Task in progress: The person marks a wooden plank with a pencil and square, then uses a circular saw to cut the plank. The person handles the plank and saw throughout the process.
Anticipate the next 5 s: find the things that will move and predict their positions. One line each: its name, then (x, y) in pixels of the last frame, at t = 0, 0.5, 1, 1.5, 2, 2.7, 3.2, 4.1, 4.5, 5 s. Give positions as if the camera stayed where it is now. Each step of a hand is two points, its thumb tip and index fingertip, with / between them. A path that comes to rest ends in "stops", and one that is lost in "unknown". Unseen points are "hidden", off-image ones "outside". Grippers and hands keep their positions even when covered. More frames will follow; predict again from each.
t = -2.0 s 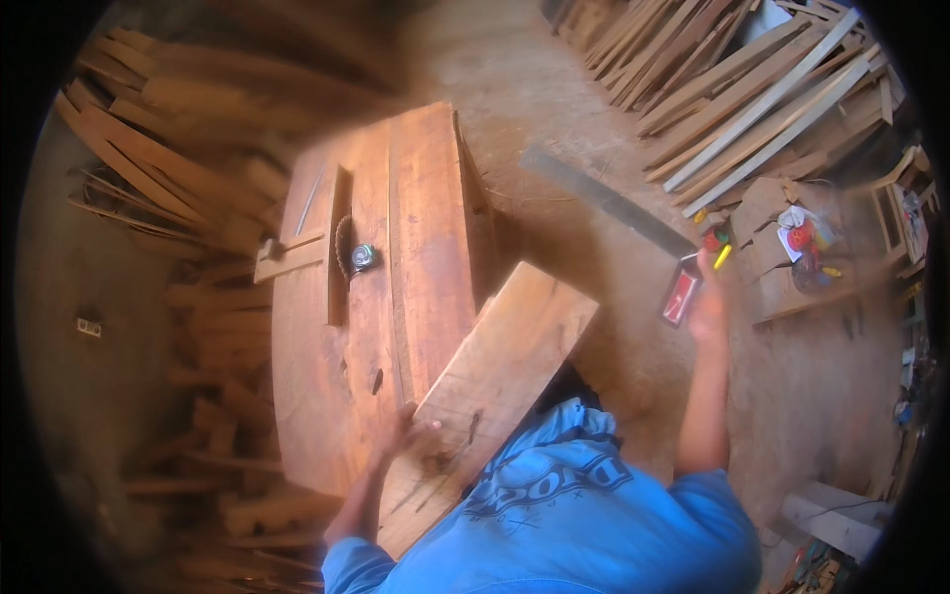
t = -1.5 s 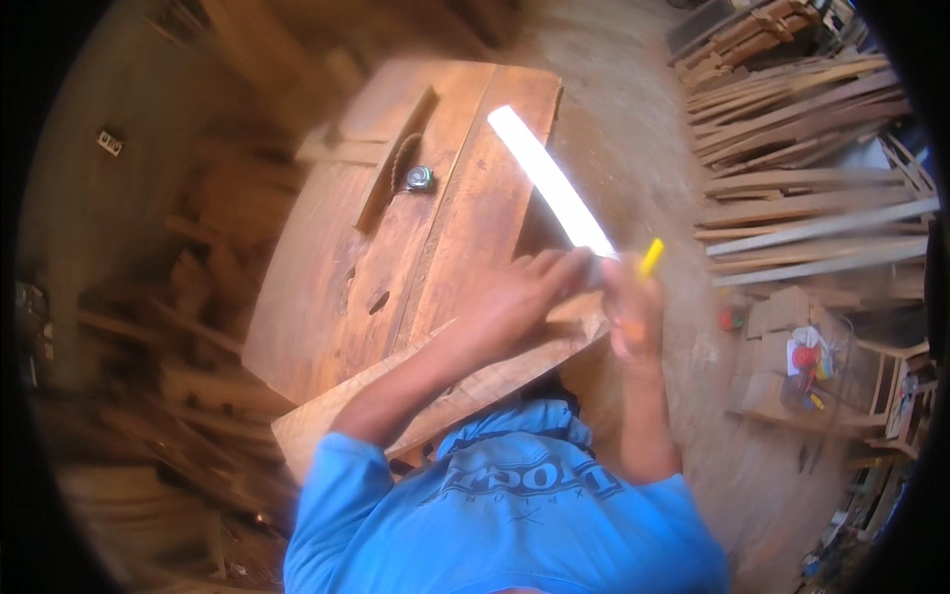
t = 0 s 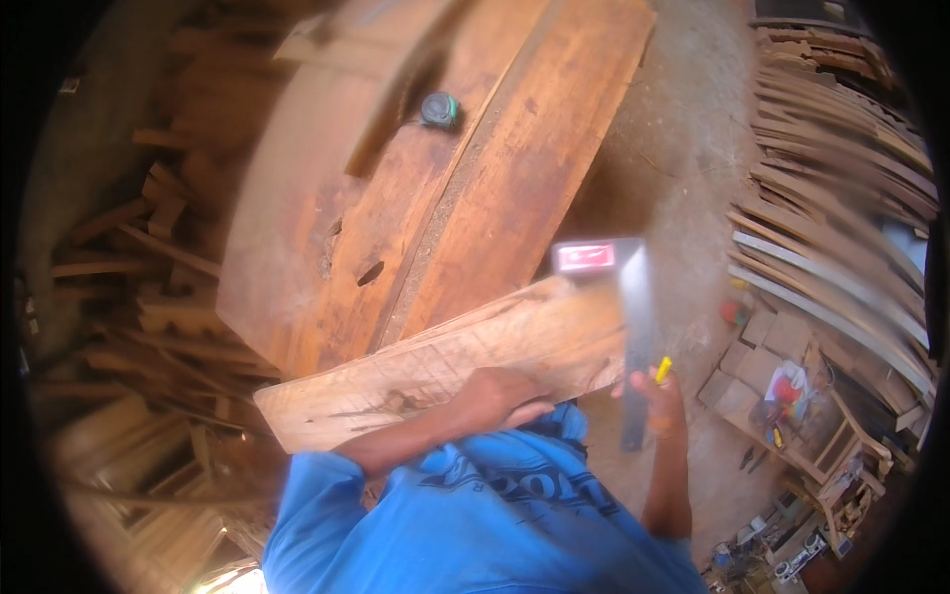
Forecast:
metal try square with red label: (638, 304) (532, 326) (560, 333) stops
yellow pencil: (662, 371) (585, 382) (670, 354) (636, 349) (620, 346) (599, 346) (595, 344) (610, 414) (600, 384) (575, 280)
left hand: (544, 401)/(549, 357) (522, 304)/(503, 282) (551, 322)/(531, 295) (546, 320)/(532, 293) (546, 320)/(531, 294) (550, 330)/(530, 279) (555, 341)/(530, 268) (556, 336)/(518, 254) stops
right hand: (633, 374)/(623, 373) (571, 389)/(577, 395) (659, 332)/(630, 344) (622, 327)/(599, 328) (604, 331)/(593, 323) (583, 330)/(581, 315) (580, 328)/(581, 309) (598, 405)/(596, 391) (589, 389)/(595, 387) (566, 301)/(577, 305)

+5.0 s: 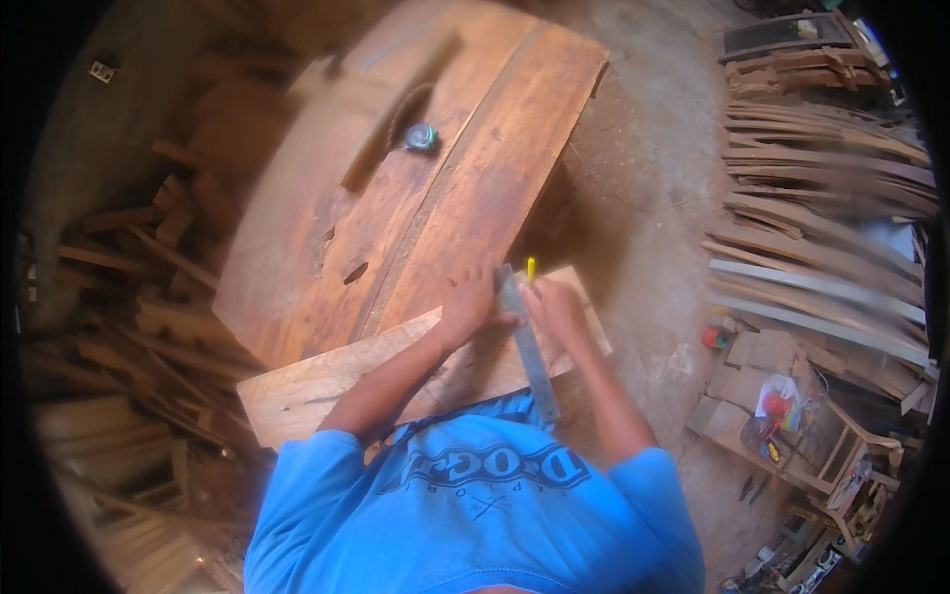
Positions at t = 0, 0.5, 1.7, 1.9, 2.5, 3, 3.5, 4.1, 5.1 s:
metal try square with red label: (522, 330) (524, 330) (522, 327) (523, 330) (522, 329) (494, 334) (283, 376) (353, 415) (300, 388)
yellow pencil: (531, 272) (554, 333) (557, 332) (538, 279) (567, 363) (562, 393) (475, 238) (378, 336) (322, 321)
left hand: (520, 326)/(486, 255) (521, 324)/(488, 254) (520, 324)/(485, 253) (516, 322)/(487, 252) (516, 322)/(488, 253) (469, 306)/(456, 265) (344, 337)/(355, 336) (356, 351)/(381, 349) (330, 354)/(302, 335)
right hand: (524, 290)/(536, 296) (539, 322)/(539, 310) (544, 343)/(555, 346) (528, 298)/(538, 301) (551, 354)/(548, 346) (550, 399)/(542, 402) (465, 260)/(476, 278) (374, 363)/(372, 356) (315, 338)/(319, 337)

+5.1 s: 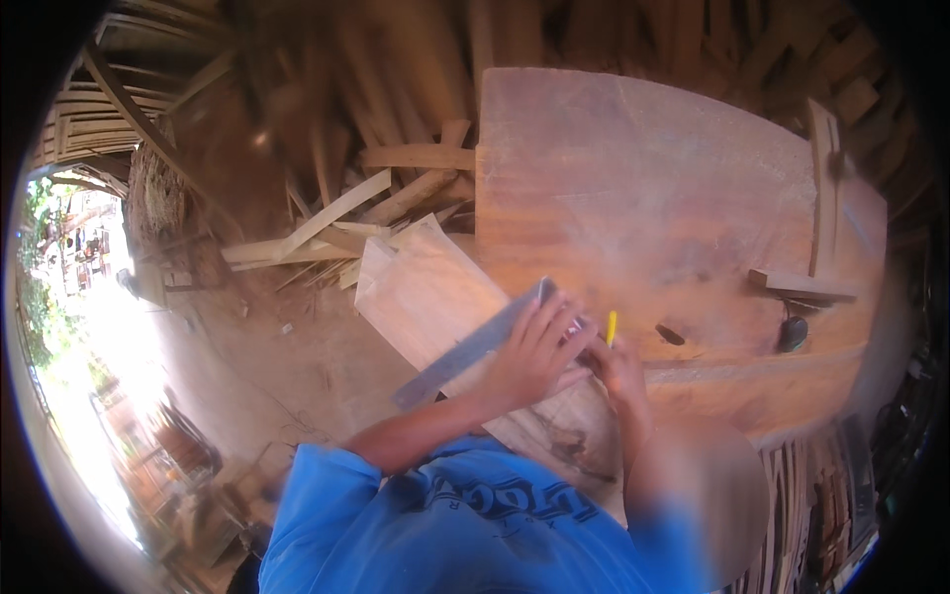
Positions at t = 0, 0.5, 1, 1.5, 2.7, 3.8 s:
metal try square with red label: (497, 330) (496, 325) (464, 329) stops
yellow pencil: (612, 331) (600, 332) (591, 318) stops
left hand: (581, 372)/(589, 327) (513, 320)/(489, 258) (546, 364)/(545, 316) (565, 344)/(562, 305) stops
right hand: (586, 333)/(578, 318) (572, 336)/(567, 323) (563, 325)/(558, 315) (563, 325)/(556, 324) stops

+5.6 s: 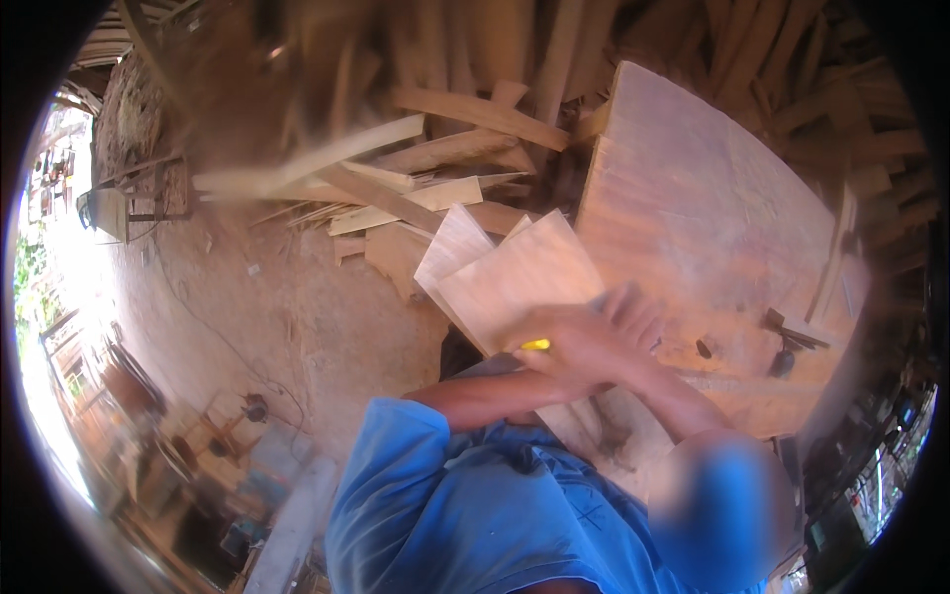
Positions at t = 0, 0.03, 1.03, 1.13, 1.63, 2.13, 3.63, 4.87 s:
metal try square with red label: (508, 361) (508, 359) (524, 334) (527, 332) (515, 340) (543, 322) (535, 313) (724, 316)
yellow pencil: (534, 345) (540, 342) (569, 317) (571, 314) (553, 325) (634, 284) (629, 266) (750, 398)
left hand: (642, 347)/(649, 317) (637, 343)/(645, 315) (636, 349)/(640, 321) (640, 349)/(643, 320) (643, 344)/(652, 311) (641, 344)/(645, 323) (639, 353)/(648, 327) (524, 422)/(517, 408)
right hand: (522, 355)/(511, 344) (526, 353)/(516, 342) (567, 326)/(557, 318) (569, 323)/(560, 315) (548, 333)/(542, 327) (617, 295)/(610, 286) (631, 282)/(634, 290) (751, 381)/(731, 374)

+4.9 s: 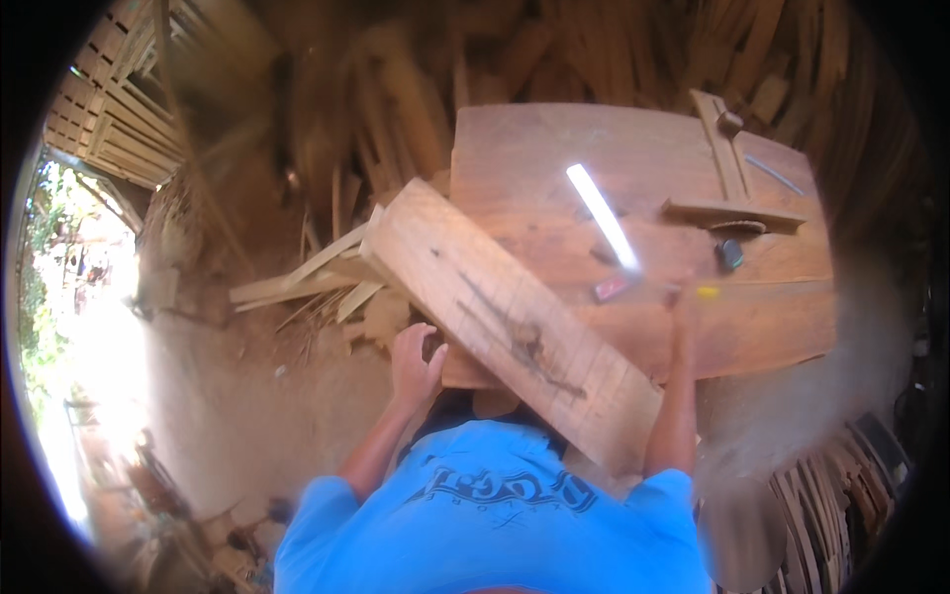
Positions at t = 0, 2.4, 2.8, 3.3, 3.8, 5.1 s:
left hand: (444, 350)/(431, 331) (409, 511)/(420, 511) (357, 498)/(355, 488) (314, 373)/(318, 371) (461, 462)/(456, 453) (367, 385)/(365, 387)
right hand: (687, 273)/(665, 281) outside (166, 433)/(162, 422) (545, 517)/(545, 517) (452, 534)/(455, 536) (502, 446)/(505, 454)

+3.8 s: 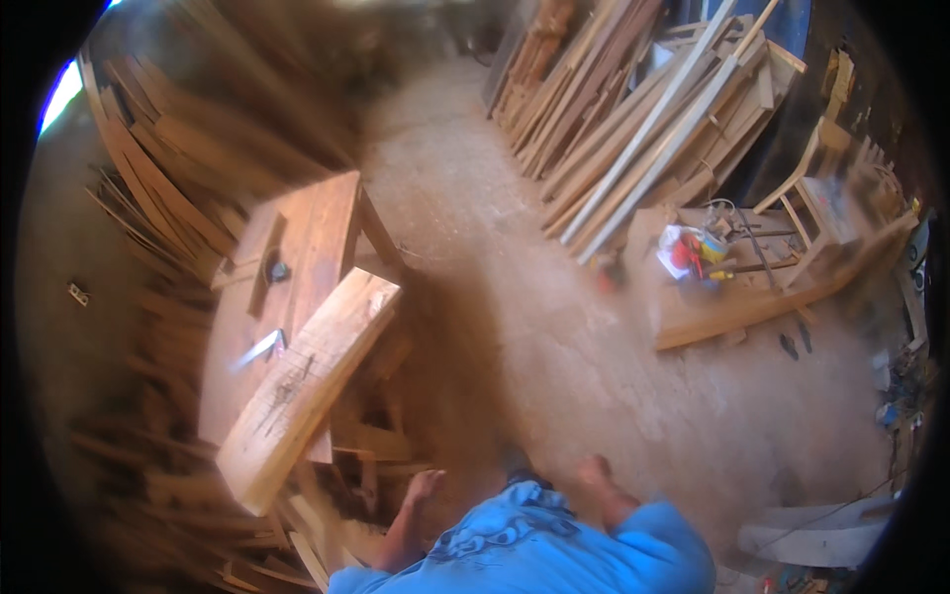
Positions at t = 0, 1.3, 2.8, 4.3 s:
left hand: (442, 470)/(444, 478) (418, 566)/(421, 569) outside outside
right hand: (577, 468)/(584, 465) (415, 434)/(424, 431) (466, 584)/(464, 583) outside

